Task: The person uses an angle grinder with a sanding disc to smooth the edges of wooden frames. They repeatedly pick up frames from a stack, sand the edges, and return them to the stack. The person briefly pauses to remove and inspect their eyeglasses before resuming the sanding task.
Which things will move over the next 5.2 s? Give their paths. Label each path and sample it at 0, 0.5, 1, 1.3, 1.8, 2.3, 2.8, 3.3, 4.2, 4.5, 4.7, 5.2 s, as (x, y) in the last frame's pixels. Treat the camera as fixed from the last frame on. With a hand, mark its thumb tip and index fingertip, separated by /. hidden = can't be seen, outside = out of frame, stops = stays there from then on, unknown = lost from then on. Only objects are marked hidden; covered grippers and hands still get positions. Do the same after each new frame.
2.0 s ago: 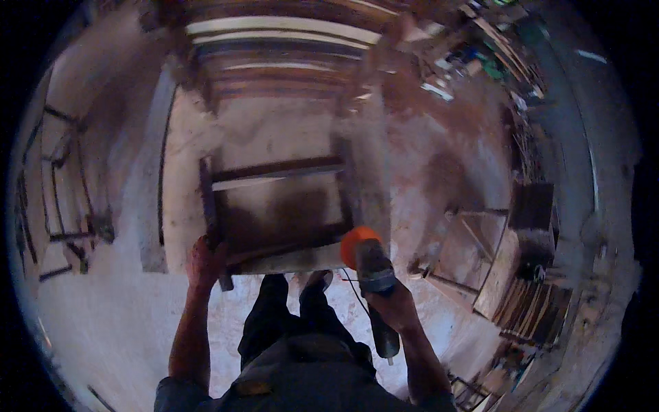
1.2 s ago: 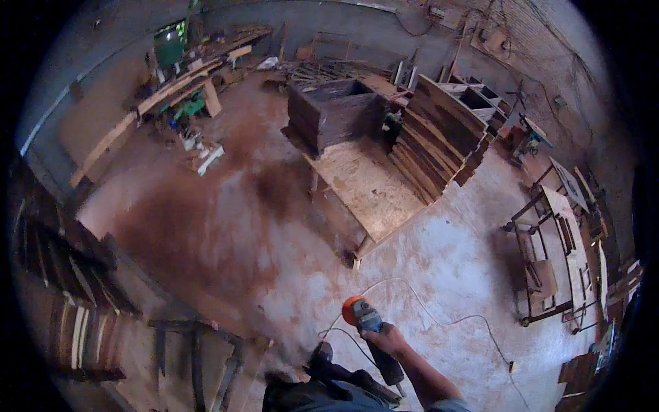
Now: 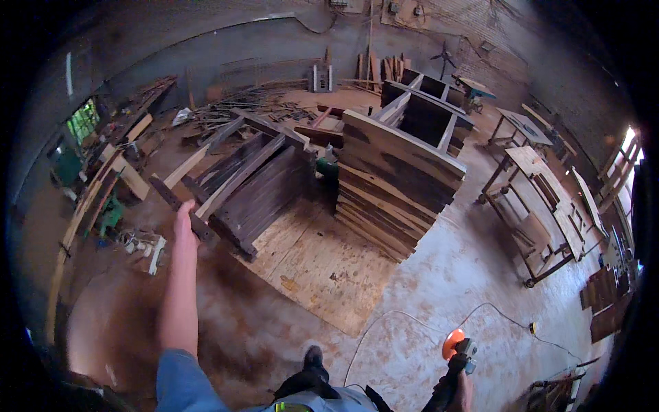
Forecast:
angle grinder with orange sanding disc: (457, 365) (454, 367) (445, 366) (446, 375) (454, 373) (453, 370) (453, 379) (455, 382) (458, 389) stops
dark wooden frame: (232, 170) (247, 166) (245, 167) (251, 163) stops
left hand: (191, 199)/(193, 204) (205, 185)/(210, 188) (223, 211)/(203, 200) (225, 211)/(205, 198) (225, 210)/(206, 198) (229, 214)/(209, 200) (224, 215)/(205, 200) (226, 224)/(209, 202) (425, 195)/(434, 164) (427, 203)/(446, 176) (423, 207)/(441, 184) (415, 216)/(433, 194)
right hand: (461, 369)/(447, 378) (459, 367)/(448, 373) (451, 368)/(442, 368) (452, 376)/(442, 378) (461, 375)/(449, 378) (462, 369)/(448, 373) (460, 378)/(447, 379) (465, 383)/(450, 382) (470, 389)/(454, 389) stops

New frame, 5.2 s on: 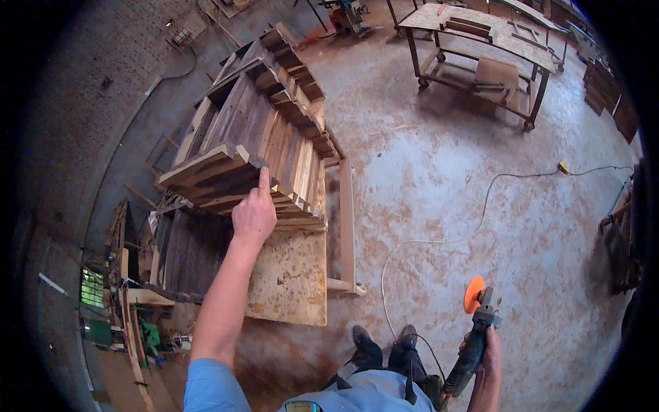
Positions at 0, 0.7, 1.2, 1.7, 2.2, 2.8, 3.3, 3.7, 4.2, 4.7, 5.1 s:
angle grinder with orange sanding disc: (480, 325) (482, 327) (482, 322) (464, 315) (446, 326) (449, 329) (458, 330) (466, 330) (452, 322) (448, 310) (424, 313)
left hand: (267, 200)/(263, 168) (283, 228)/(277, 197) (321, 382)/(318, 377) (329, 371)/(324, 363) (313, 387)/(310, 381) (319, 377)/(315, 371) (287, 268)/(276, 245) (290, 231)/(275, 203) (318, 396)/(318, 392) (326, 360)/(324, 356) (286, 355)/(279, 347)
right hand: (492, 324)/(477, 328) (496, 325)/(478, 330) (495, 319)/(477, 325) (473, 310)/(460, 318) (456, 321)/(445, 326) (458, 322)/(446, 329) (467, 322)/(454, 329) (479, 327)/(462, 334) (461, 315)/(447, 323) (460, 310)/(449, 317) (431, 311)/(425, 319)

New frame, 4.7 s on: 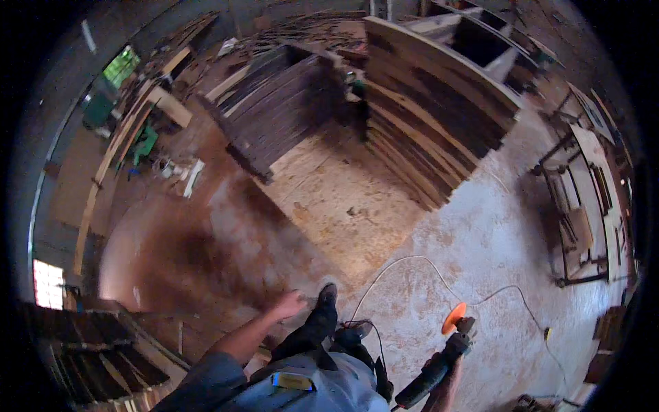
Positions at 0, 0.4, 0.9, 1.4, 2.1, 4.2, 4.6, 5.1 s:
angle grinder with orange sanding disc: (453, 348) (443, 338) (446, 340) (437, 331) (437, 338) (438, 258) (372, 258) (321, 304)
left hand: (307, 305)/(304, 299) (274, 274)/(271, 260) (259, 214)/(262, 194) (261, 207)/(259, 183) (255, 200)/(249, 174) (265, 345)/(251, 333) (272, 379)/(261, 370) outside
right hand: (463, 355)/(447, 353) (453, 341)/(438, 342) (450, 343)/(434, 343) (445, 336)/(429, 335) (446, 343)/(429, 341) (449, 280)/(435, 287) (399, 277)/(386, 286) (323, 326)/(324, 335)

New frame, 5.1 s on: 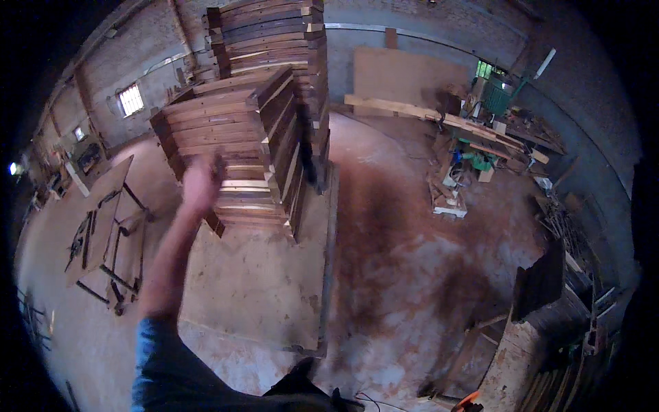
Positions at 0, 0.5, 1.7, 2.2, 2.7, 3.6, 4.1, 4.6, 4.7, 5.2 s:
angle grinder with orange sanding disc: (468, 405) (437, 399) (402, 410) (324, 383) (306, 371) (320, 309) (241, 295) (232, 301) (226, 314) (221, 334)
reddish-brown wooden frame: (221, 95) (222, 94) (258, 305) stops
left hand: (222, 169)/(217, 153) (200, 115)/(200, 92) (243, 335)/(240, 330) (243, 336)/(245, 327) (226, 328)/(230, 319) (207, 333)/(206, 328) (204, 339)/(208, 338) (201, 344)/(207, 343) (196, 344)/(202, 343) (179, 336)/(184, 337)
right hand: (448, 411)/outside outside outside (312, 387)/(322, 387) (291, 374)/(310, 377) (306, 310)/(317, 316) (229, 299)/(243, 302) (222, 307)/(236, 309) (216, 324)/(231, 319) (211, 344)/(228, 337)

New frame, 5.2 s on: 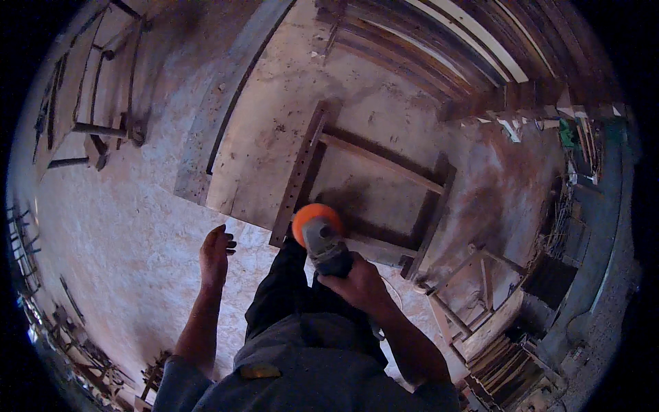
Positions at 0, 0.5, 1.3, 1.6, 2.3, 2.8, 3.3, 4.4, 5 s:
angle grinder with orange sanding disc: (328, 255) (397, 275) (440, 324) (441, 317) (416, 277) (439, 220) (424, 212) (341, 172) (336, 246)
reddish-brown wooden frame: (362, 198) (365, 201) (389, 200) (340, 180) (346, 195) stops
left hand: (222, 233)/(225, 226) (305, 242)/(311, 225) (404, 205)/(437, 184) (353, 158)/(365, 145) (277, 243)/(284, 221) (259, 237)/(254, 229) (261, 245)/(257, 231) (262, 251)/(265, 242) (235, 249)/(230, 239)
right hand: (321, 281)/(336, 257) (385, 293)/(396, 278) (436, 330)/(432, 325) (433, 328)/(432, 318) (407, 287)/(412, 283) (433, 224)/(430, 223) (418, 217)/(417, 212) (327, 186)/(338, 183) (332, 271)/(344, 251)

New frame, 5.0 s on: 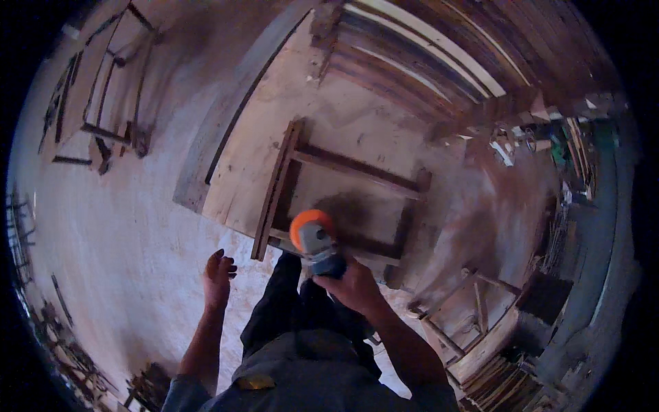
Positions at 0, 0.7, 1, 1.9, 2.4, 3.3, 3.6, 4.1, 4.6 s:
angle grinder with orange sanding disc: (323, 257) (415, 345) (412, 348) (419, 409) outside (435, 403) (454, 397) (463, 373) (473, 350)
reddish-brown wooden frame: (343, 206) (330, 191) (336, 195) (529, 278) (558, 307) (551, 308) stops
left hand: (227, 259)/(223, 250) (261, 188)/(248, 173) (259, 179)/(252, 183) (528, 270)/(517, 257) (571, 291)/(566, 288) (562, 297)/(557, 291) (561, 292)/(559, 281) (564, 286)/(557, 278) (487, 252)/(482, 249)
right hand: (318, 281)/(331, 263) (411, 351)/(404, 347) (405, 353)/(399, 350) outside/(415, 404) outside (435, 409)/(432, 398) (453, 406)/(454, 391) (463, 378)/(458, 368) (472, 353)/(466, 348)

